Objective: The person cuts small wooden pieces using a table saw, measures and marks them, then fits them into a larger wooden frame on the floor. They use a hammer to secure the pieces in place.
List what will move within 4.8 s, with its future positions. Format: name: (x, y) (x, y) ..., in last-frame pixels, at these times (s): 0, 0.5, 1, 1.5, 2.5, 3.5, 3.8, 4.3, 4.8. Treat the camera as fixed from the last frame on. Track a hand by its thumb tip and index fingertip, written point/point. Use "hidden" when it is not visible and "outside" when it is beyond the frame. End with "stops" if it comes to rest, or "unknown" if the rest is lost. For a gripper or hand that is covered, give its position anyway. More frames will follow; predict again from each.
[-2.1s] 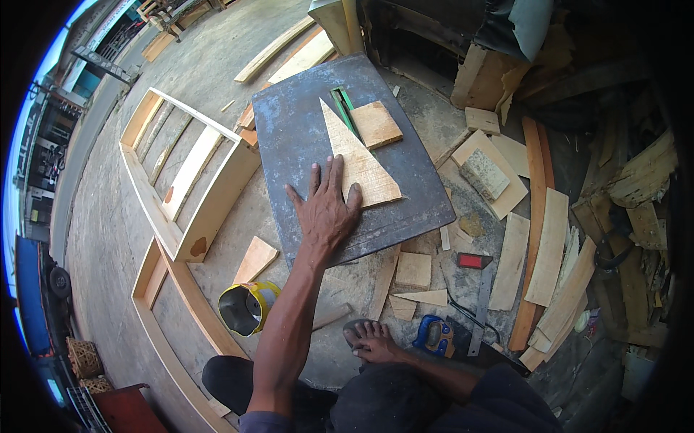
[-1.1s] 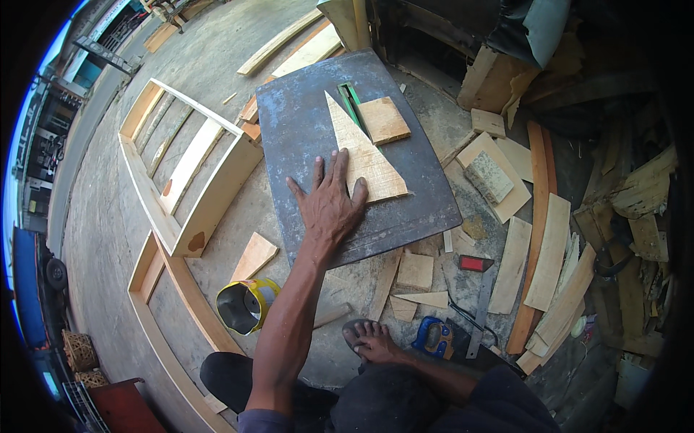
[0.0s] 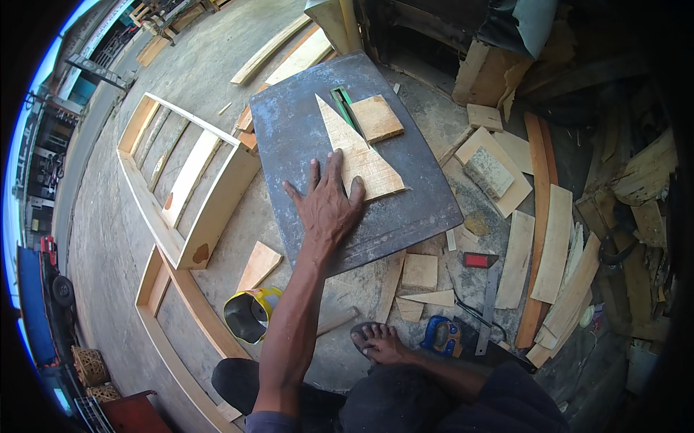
tapered wooden wedge board: (358, 160) (359, 159) (373, 148) (375, 141) (357, 145) (358, 140) stops
left hand: (357, 183)/(335, 155) (356, 179)/(334, 151) (362, 174)/(338, 146) (362, 171)/(339, 143) (355, 168)/(333, 141) unknown
right hand: (363, 353)/(363, 340) (363, 352)/(362, 341) (372, 351)/(371, 343) (376, 347)/(373, 339) (367, 353)/(367, 343) stops

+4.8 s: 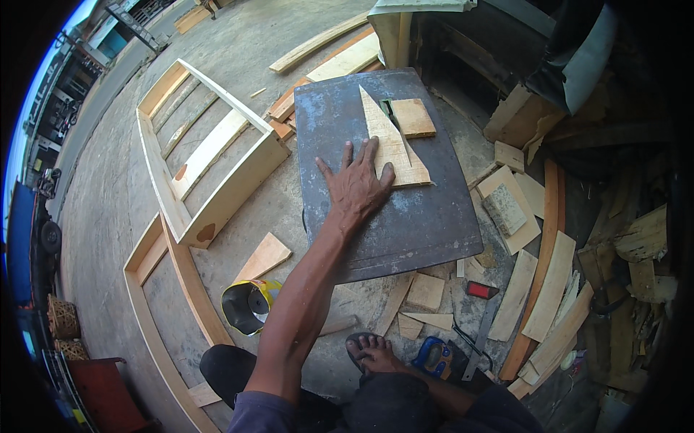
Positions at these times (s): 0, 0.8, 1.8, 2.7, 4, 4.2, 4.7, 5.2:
tapered wooden wedge board: (388, 148) hidden (385, 140) (364, 115) (364, 115) (365, 96) (335, 88) (369, 195)
tapered wooden wedge board: (266, 257) (266, 257) (266, 257) (272, 251) (374, 268) (373, 247) (375, 237) (365, 264)
right hand: (359, 363)/(356, 357) (357, 363)/(357, 355) (359, 366)/(358, 360) (364, 362)/(362, 357) (259, 128)/(271, 121) (328, 97)/(340, 80) (336, 103)/(352, 88) (365, 228)/(385, 195)

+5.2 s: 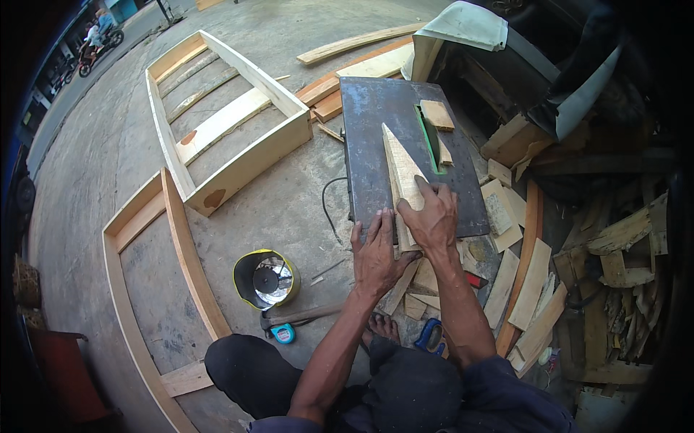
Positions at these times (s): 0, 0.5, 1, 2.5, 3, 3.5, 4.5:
tapered wooden wedge board: (404, 175) (404, 179) (406, 198) (403, 188) (412, 172) (413, 168) (414, 166)
tapered wooden wedge board: (403, 229) (404, 233) hidden (441, 212) (453, 196) (455, 192) (454, 189)
left hand: (414, 255)/(387, 211) (414, 253)/(390, 212) (417, 257)/(406, 216) (405, 239)/(399, 200) (411, 218)/(406, 181) (407, 212)/(405, 176) (413, 209)/(408, 173)
right hand: (403, 200)/(420, 176) (402, 210)/(420, 185) (437, 199)/(440, 187) (443, 170)/(443, 153) (471, 160)/(479, 150) (471, 163)/(478, 154) (468, 169)/(472, 158)

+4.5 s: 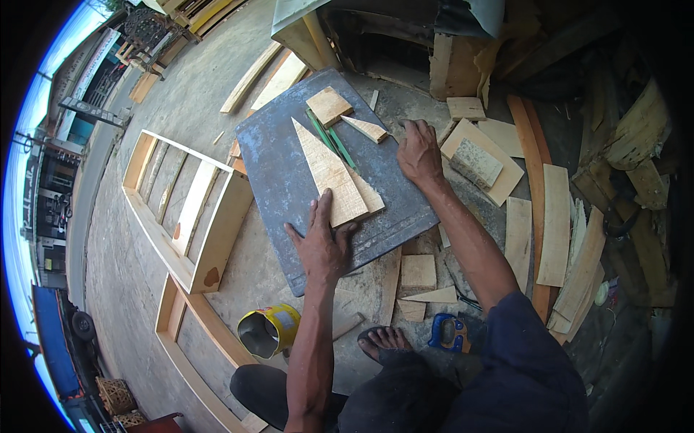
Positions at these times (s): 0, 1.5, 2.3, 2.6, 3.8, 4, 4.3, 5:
tapered wooden wedge board: (331, 180) (331, 173) (329, 169) (328, 167) hidden hidden (325, 160) (324, 157)
tapered wooden wedge board: (367, 195) (367, 188) (365, 184) (364, 182) hidden hidden (361, 174) (359, 171)

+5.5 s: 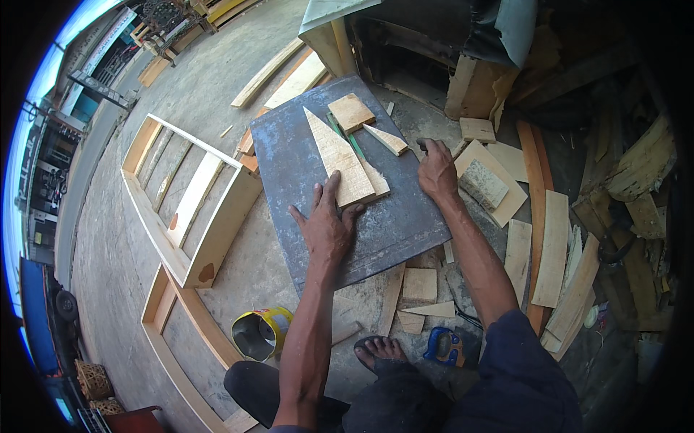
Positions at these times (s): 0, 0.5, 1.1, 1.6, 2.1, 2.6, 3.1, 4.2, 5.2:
tapered wooden wedge board: hidden hidden (338, 157) (337, 155) (336, 155) (336, 152) (335, 150) (332, 148) (328, 142)
tapered wooden wedge board: hidden hidden (373, 174) (372, 173) (370, 172) (370, 170) (369, 168) (358, 168) (348, 176)
small triangular wood offcut: (388, 140) (388, 140) (388, 140) (388, 140) (404, 129) hidden hidden hidden hidden
right hand: (427, 159)/(422, 141) (427, 160)/(422, 141) (431, 157)/(423, 143) (428, 160)/(422, 142) (410, 153)/(411, 134) (424, 151)/(432, 135) (428, 152)/(430, 138) (423, 161)/(429, 139) (428, 160)/(429, 141)

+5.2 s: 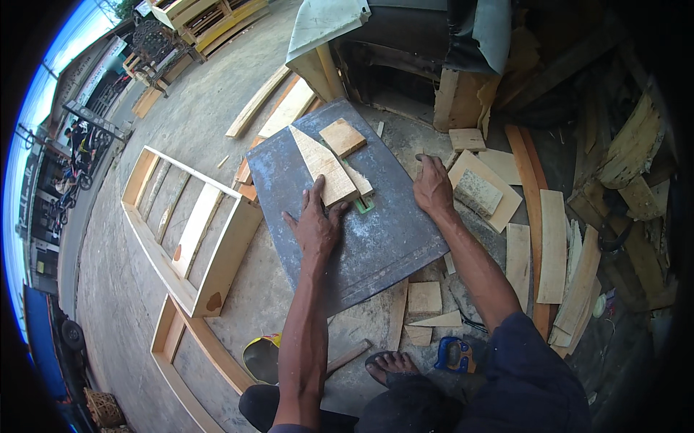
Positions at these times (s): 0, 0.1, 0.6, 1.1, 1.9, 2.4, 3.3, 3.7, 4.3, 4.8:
tapered wooden wedge board: (323, 168) (320, 165) (316, 164) (314, 163) (290, 174) (228, 233) (273, 423) (269, 422) (264, 431) (268, 430)
tapered wooden wedge board: (345, 199) (342, 194) (335, 192) (333, 193) (302, 203) (239, 237) outside outside outside outside
small triangular wood offcut: (359, 180) (359, 180) (360, 179) (359, 178) (344, 140) (344, 140) hidden hidden hidden hidden
left hand: (344, 204)/(319, 178) (341, 200)/(316, 175) (335, 196)/(310, 172) (333, 197)/(310, 173) (297, 207)/(274, 189) (244, 271)/(217, 256) outside outside outside outside
right hand: (421, 176)/(420, 157) (420, 173)/(418, 156) (396, 186)/(379, 173) (378, 193)/(370, 178) (393, 143)/(400, 145) (481, 172)/(476, 170) (258, 420)/(257, 414) (288, 421)/(271, 409) (283, 419)/(273, 419) (286, 418)/(277, 418)

